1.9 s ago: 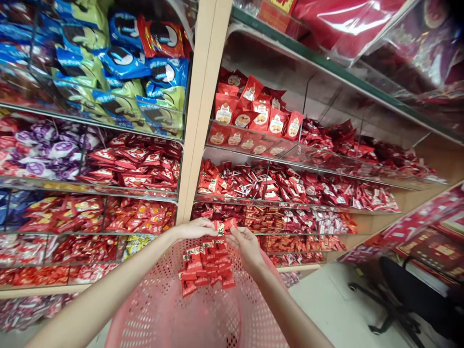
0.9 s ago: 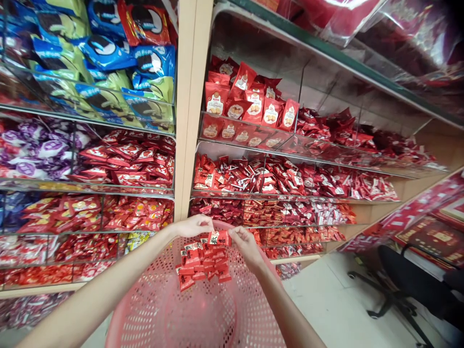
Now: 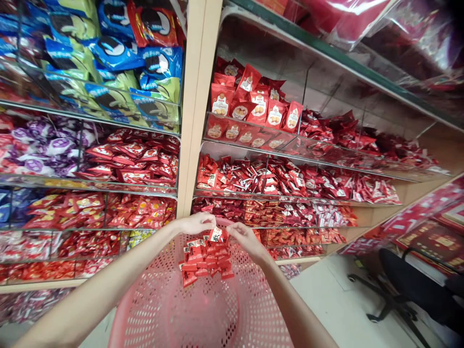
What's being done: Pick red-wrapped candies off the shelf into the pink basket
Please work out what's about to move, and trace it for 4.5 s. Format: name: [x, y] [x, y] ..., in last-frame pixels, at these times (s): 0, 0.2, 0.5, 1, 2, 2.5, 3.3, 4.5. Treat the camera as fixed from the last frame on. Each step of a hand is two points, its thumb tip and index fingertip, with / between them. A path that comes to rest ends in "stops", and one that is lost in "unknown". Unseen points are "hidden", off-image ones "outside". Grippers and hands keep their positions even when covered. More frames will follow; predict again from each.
pink perforated plastic basket: [202, 300] [203, 302] [203, 303] [202, 308] [203, 306] [204, 303] [208, 281] [204, 281]
red-wrapped candy with white label: [219, 235] [216, 238] [215, 239] [217, 238] [206, 240] [205, 243] hidden hidden
left hand: [218, 226]/[213, 230] [218, 227]/[213, 232] [219, 229]/[212, 234] [220, 221]/[214, 234] [221, 216]/[216, 237] [218, 212]/[215, 232] [212, 215]/[212, 234] [209, 214]/[208, 238]
right hand: [228, 228]/[227, 232] [217, 231]/[217, 237] [216, 233]/[216, 238] [222, 229]/[224, 230] [201, 250]/[204, 236] [204, 250]/[202, 237] [214, 162]/[210, 163] [198, 163]/[198, 166]

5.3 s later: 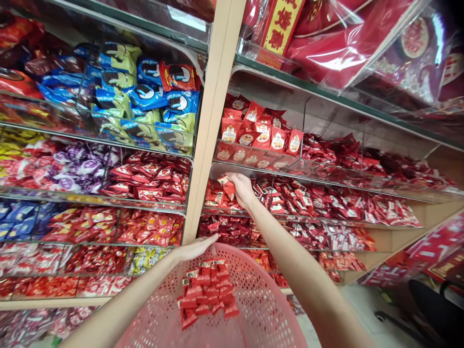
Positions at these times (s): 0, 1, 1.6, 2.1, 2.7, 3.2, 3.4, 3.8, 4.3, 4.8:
pink perforated plastic basket: [212, 313] [204, 340] [205, 342] [204, 340] [205, 341] [206, 344] [207, 343] [206, 343] [206, 340] [206, 339]
left hand: [218, 233]/[216, 257] [220, 259]/[212, 263] [223, 260]/[217, 262] [223, 255]/[215, 256] [222, 248]/[213, 252] [222, 247]/[214, 250] [222, 240]/[217, 249] [224, 253]/[220, 256] stops
right hand: [227, 178]/[223, 174] [223, 258]/[225, 240] [222, 270]/[223, 255] [230, 271]/[235, 276] [234, 264]/[235, 269] [223, 272]/[220, 250] [223, 269]/[223, 251] [226, 269]/[218, 268] [225, 267]/[222, 282] [227, 267]/[222, 281]

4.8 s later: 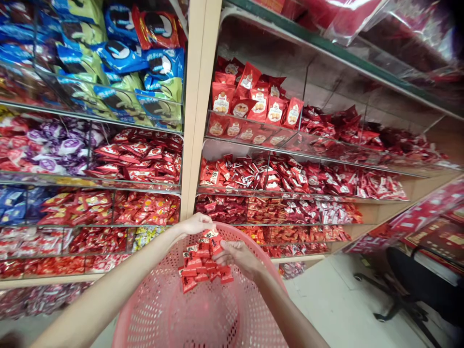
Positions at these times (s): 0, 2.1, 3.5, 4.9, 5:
pink perforated plastic basket: [204, 301] [205, 296] [206, 281] [204, 301] [203, 301]
red-wrapped candy with white label: hidden hidden [220, 166] [205, 249] [199, 248]
left hand: [220, 226]/[211, 232] [221, 216]/[217, 225] [213, 214]/[215, 215] [211, 205]/[216, 224] [212, 205]/[215, 224]
right hand: [222, 241]/[219, 254] [203, 259]/[203, 237] [217, 163]/[221, 163] [210, 264]/[201, 258] [201, 261]/[194, 257]

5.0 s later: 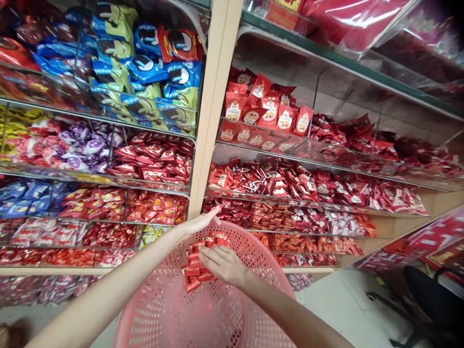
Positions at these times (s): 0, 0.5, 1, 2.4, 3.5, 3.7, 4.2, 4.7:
pink perforated plastic basket: [207, 301] [207, 299] [208, 299] hidden [208, 290] [208, 290] [207, 293] [206, 295]
red-wrapped candy with white label: hidden hidden hidden [229, 175] [224, 235] [224, 238] [223, 235] [223, 233]
right hand: [206, 262]/[199, 257] [203, 257]/[199, 255] [201, 258]/[197, 247] [228, 176]/[232, 179] [236, 233]/[233, 238] stops

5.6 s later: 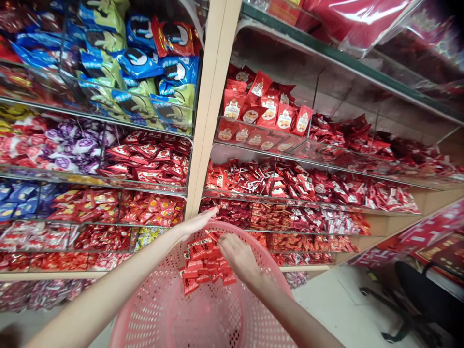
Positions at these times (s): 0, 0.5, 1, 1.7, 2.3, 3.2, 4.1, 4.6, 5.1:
red-wrapped candy with white label: hidden hidden hidden [224, 178] [226, 171] [230, 226] stops
left hand: [217, 208]/[219, 215] [216, 207]/[220, 214] [215, 207]/[221, 212] [215, 207]/[219, 214] [214, 206]/[218, 214] [220, 232]/[222, 229] [221, 234]/[214, 236] stops
right hand: [222, 246]/[218, 246] [208, 249]/[207, 251] [219, 207]/[221, 210] [223, 181]/[227, 186] [230, 170]/[228, 175] [240, 224]/[239, 229] [234, 221]/[232, 226] [235, 220]/[232, 224] [232, 229]/[232, 227]

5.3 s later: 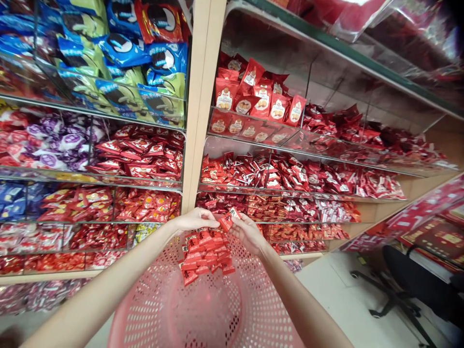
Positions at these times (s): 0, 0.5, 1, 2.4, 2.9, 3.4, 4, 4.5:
red-wrapped candy with white label: [229, 219] [240, 253] [237, 255] [238, 256] [235, 255] [233, 253] [235, 256] [236, 256]
right hand: [233, 218]/[233, 216] [242, 252]/[240, 241] [243, 258]/[238, 246] [244, 258]/[237, 246] unknown

